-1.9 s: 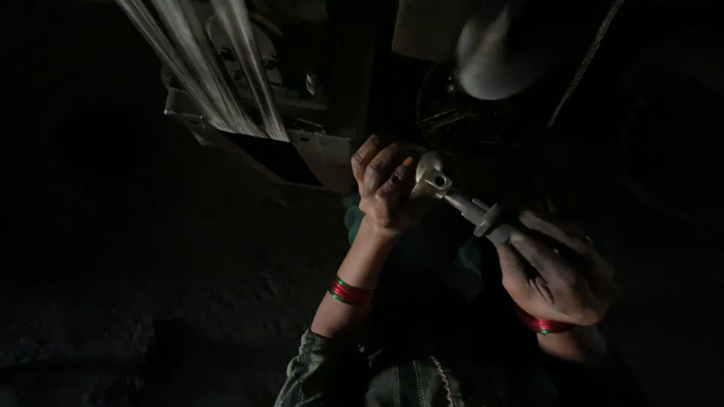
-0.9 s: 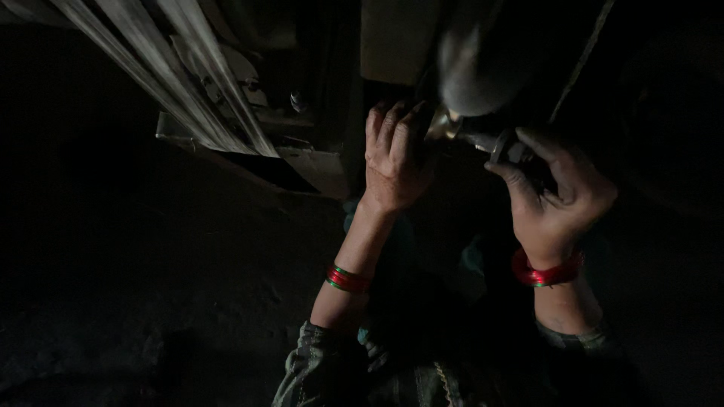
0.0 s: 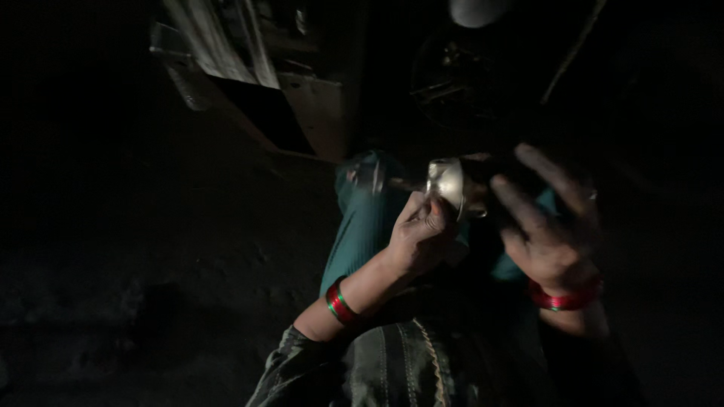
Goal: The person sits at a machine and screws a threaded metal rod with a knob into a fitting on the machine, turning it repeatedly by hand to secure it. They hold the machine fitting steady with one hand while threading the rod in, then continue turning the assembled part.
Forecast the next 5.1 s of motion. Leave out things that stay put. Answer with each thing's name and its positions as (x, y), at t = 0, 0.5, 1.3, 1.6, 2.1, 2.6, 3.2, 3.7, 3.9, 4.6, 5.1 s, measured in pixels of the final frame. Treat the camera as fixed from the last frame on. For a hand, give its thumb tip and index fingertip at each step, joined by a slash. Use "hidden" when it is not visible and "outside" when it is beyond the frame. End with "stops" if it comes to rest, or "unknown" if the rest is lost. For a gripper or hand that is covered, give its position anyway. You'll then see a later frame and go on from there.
brass fitting with threaded rod and knob: (445, 184) (509, 185) (493, 144) (497, 135) (485, 112) (464, 89) (453, 72) (447, 65) (445, 60) (451, 64) (461, 56)
left hand: (443, 201)/(455, 220) (492, 256)/(485, 171) (486, 168)/(476, 139) (496, 168)/(444, 117) (467, 146)/(443, 105) (443, 128)/(421, 72) (431, 111)/(421, 42) (420, 100)/(415, 32) (423, 94)/(419, 20) (440, 97)/(424, 30) (458, 88)/(442, 22)
right hand: (514, 199)/(510, 182) (517, 193)/(541, 174) (514, 150)/(530, 119) (521, 139)/(546, 126) (507, 119)/(538, 103) (491, 102)/(539, 78) (483, 87)/(527, 76) (476, 94)/(515, 98) (475, 87)/(513, 89) (493, 87)/(530, 86) (500, 76)/(541, 73)

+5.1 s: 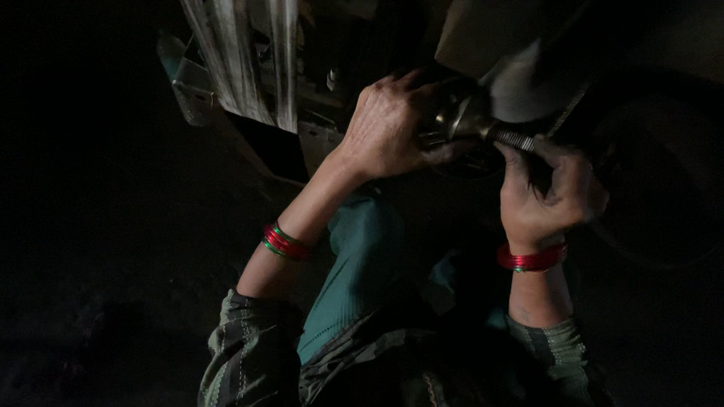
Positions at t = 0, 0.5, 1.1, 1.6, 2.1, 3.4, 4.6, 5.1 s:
brass fitting with threaded rod and knob: (467, 119) (475, 124) (469, 124) (471, 117) (477, 129) (465, 134) stops
left hand: (462, 146)/(453, 85) (456, 162)/(444, 105) (453, 161)/(435, 99) (458, 144)/(428, 107) (468, 160)/(448, 96) (460, 166)/(438, 106) (438, 166)/(435, 122) (449, 164)/(435, 134)
right hand: (501, 142)/(539, 145) (513, 141)/(546, 142) (512, 134)/(544, 140) (510, 127)/(536, 125) (523, 144)/(565, 148) (507, 147)/(539, 154) (493, 147)/(505, 130) (496, 144)/(509, 129)

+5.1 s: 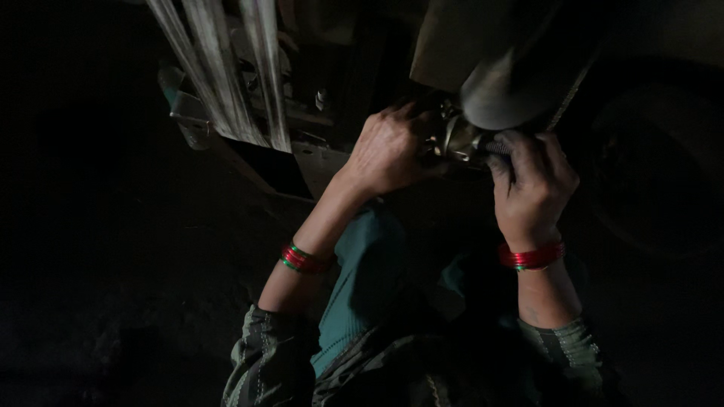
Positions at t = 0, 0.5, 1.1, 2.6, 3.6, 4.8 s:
left hand: (446, 168)/(430, 139) (439, 172)/(431, 113) (429, 167)/(428, 113) (427, 160)/(435, 111) (429, 170)/(431, 118) (435, 152)/(433, 107)
right hand: (491, 145)/(502, 130) (493, 152)/(510, 143) (479, 146)/(495, 131) (481, 152)/(510, 142) (477, 151)/(508, 146) (472, 145)/(506, 138)

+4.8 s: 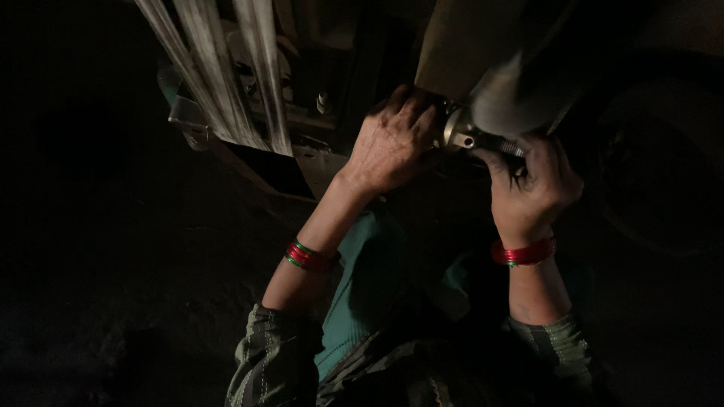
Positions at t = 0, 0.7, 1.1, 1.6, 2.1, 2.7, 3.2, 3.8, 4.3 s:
brass fitting with threaded rod and knob: (460, 133) (458, 129) (459, 120) (462, 130) (462, 149) (459, 137) (457, 138) (462, 126) (462, 139)
left hand: (438, 151)/(436, 105) (438, 150)/(432, 97) (436, 141)/(430, 109) (432, 153)/(435, 104) (441, 177)/(437, 120) (433, 161)/(437, 118) (422, 161)/(429, 121) (429, 147)/(447, 111) (432, 157)/(436, 111)
right hand: (477, 145)/(511, 137) (475, 143)/(512, 135) (475, 134)/(508, 134) (478, 144)/(506, 142) (487, 157)/(501, 149) (481, 148)/(491, 129) (482, 151)/(493, 137) (484, 141)/(504, 122) (481, 149)/(502, 140)

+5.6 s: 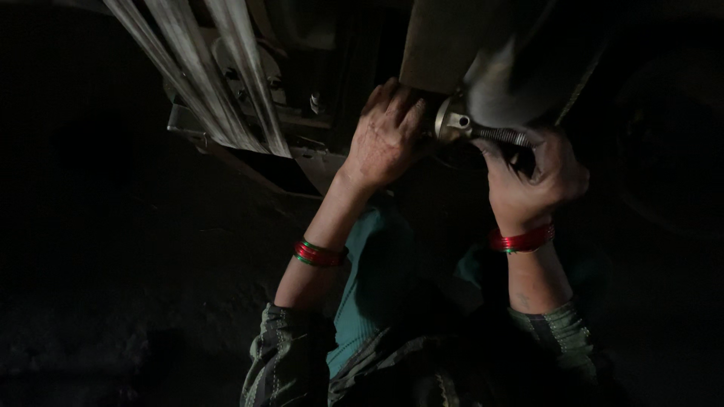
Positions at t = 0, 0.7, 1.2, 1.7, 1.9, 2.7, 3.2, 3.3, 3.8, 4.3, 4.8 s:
left hand: (430, 142)/(426, 96) (437, 145)/(427, 86) (443, 137)/(442, 79) (451, 147)/(456, 88) (450, 142)/(452, 95) (430, 155)/(430, 101) (426, 147)/(421, 109) (431, 143)/(431, 96) (425, 146)/(424, 85) (430, 159)/(430, 93) (438, 146)/(434, 83)
right hand: (471, 133)/(518, 126) (467, 131)/(528, 128) (476, 126)/(542, 124) (478, 132)/(533, 114) (481, 125)/(536, 112) (470, 147)/(501, 135) (470, 147)/(504, 141) (473, 146)/(506, 142) (468, 141)/(506, 140) (469, 158)/(513, 166) (472, 146)/(512, 157)

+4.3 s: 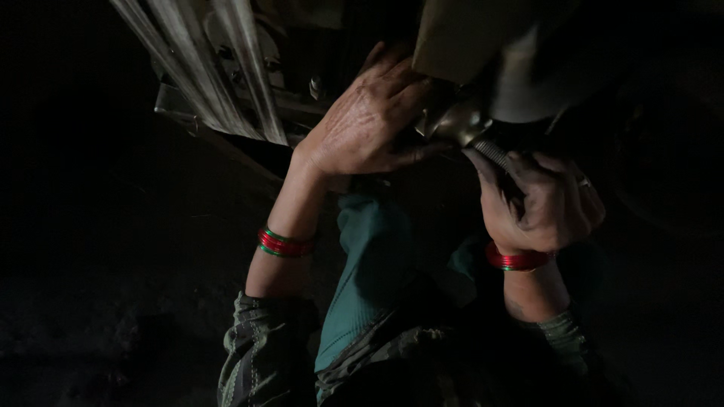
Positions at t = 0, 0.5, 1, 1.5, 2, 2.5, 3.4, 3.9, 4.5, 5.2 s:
brass fitting with threaded rod and knob: (459, 121) (460, 111) (470, 123) (469, 117) (476, 128) (467, 129) (469, 127) (474, 128) (468, 128) (479, 123)
left hand: (430, 150)/(433, 81) (439, 137)/(438, 72) (438, 149)/(444, 82) (449, 145)/(441, 102) (446, 167)/(445, 89) (441, 166)/(440, 95) (449, 162)/(450, 86) (460, 163)/(457, 98) (445, 164)/(437, 91) (462, 154)/(459, 104)
right hand: (471, 151)/(516, 161) (474, 139)/(515, 151) (484, 148)/(525, 156) (482, 141)/(525, 153) (498, 146)/(533, 143) (484, 150)/(527, 139) (488, 140)/(525, 125) (491, 138)/(527, 126) (489, 151)/(537, 140) (495, 136)/(543, 124)

